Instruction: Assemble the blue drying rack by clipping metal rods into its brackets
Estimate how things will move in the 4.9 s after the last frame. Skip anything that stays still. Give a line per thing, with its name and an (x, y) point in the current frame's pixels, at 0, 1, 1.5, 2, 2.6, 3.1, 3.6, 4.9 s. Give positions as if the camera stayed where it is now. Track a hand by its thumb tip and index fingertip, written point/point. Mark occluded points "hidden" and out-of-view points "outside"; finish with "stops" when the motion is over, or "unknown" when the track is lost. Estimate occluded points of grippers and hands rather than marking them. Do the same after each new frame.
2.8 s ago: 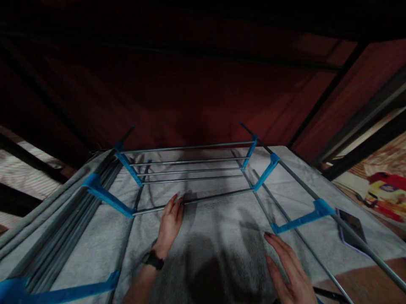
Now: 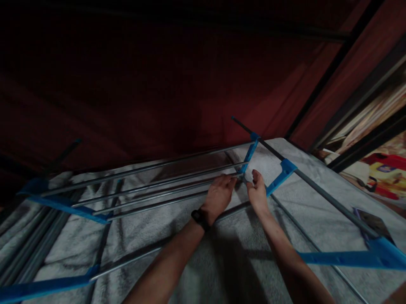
metal drying rack with blue brackets: (181, 198) (184, 195) (183, 194) (178, 196) (173, 199) stops
thin metal rod: (165, 182) (164, 180) (161, 183) (157, 183) (151, 187) (151, 187) (151, 187) (152, 193)
left hand: (230, 186)/(236, 180) (246, 163)/(245, 163) (246, 160)/(243, 162) (245, 158)/(244, 162) (241, 158)/(240, 163) (240, 159)/(240, 163) (239, 160)/(241, 161) (238, 161)/(237, 162)
right hand: (248, 181)/(253, 170) (247, 153)/(245, 155) (246, 151)/(245, 156) (245, 158)/(242, 156) (242, 159)/(238, 156) (242, 160)/(237, 156) (242, 160)/(237, 157) (240, 164)/(235, 157)

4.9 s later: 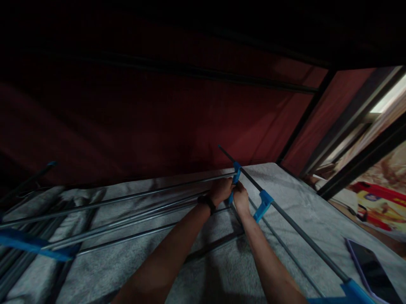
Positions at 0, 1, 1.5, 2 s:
metal drying rack with blue brackets: (165, 226) (158, 230) (161, 229) (159, 231)
left hand: (233, 186)/(232, 187) (233, 175)/(234, 168) (233, 175)/(234, 175) (233, 176)/(235, 175)

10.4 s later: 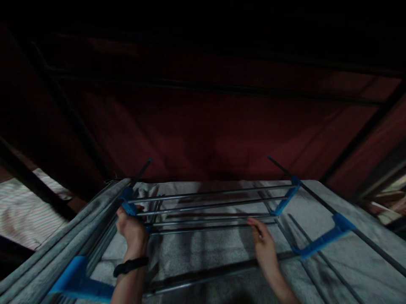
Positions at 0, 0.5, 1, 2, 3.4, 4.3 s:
metal drying rack with blue brackets: hidden (222, 229) (227, 230) (215, 227) stops
thin metal rod: (213, 220) (225, 220) (225, 220) (212, 219) (208, 218) (205, 215)
right hand: (254, 228)/(247, 221) (287, 207)/(292, 197) (286, 207)/(289, 200) (283, 220)/(278, 209) (281, 212)/(276, 206) (278, 211)/(274, 205)

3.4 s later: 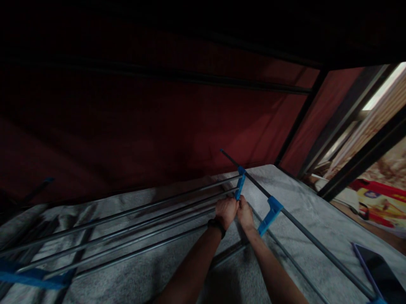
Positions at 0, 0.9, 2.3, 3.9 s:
metal drying rack with blue brackets: (168, 240) (167, 240) (162, 257) (174, 245)
thin metal rod: (155, 235) (151, 233) (151, 247) hidden
left hand: (238, 203)/(235, 206) (233, 202)/(234, 202) outside (36, 274)/(40, 265)
right hand: (238, 205)/(235, 199) (236, 204)/(233, 199) (156, 255)/(141, 248) unknown

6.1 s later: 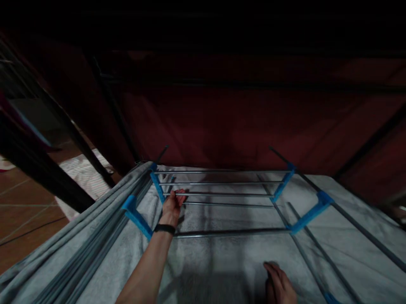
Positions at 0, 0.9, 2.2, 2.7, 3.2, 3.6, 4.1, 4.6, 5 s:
metal drying rack with blue brackets: (222, 204) (213, 204) hidden (212, 205) (213, 203) (211, 203) (208, 204) (206, 204) (204, 205)
thin metal rod: (222, 194) (221, 189) (226, 181) (220, 179) stops
left hand: (174, 194)/(175, 194) (263, 200)/(266, 197) (273, 193)/(274, 192) (260, 209)/(263, 209) (266, 204)/(270, 202) (270, 201)/(269, 199) (268, 200)/(267, 199) stops
right hand: (270, 283)/(263, 272) (276, 201)/(277, 193) unknown

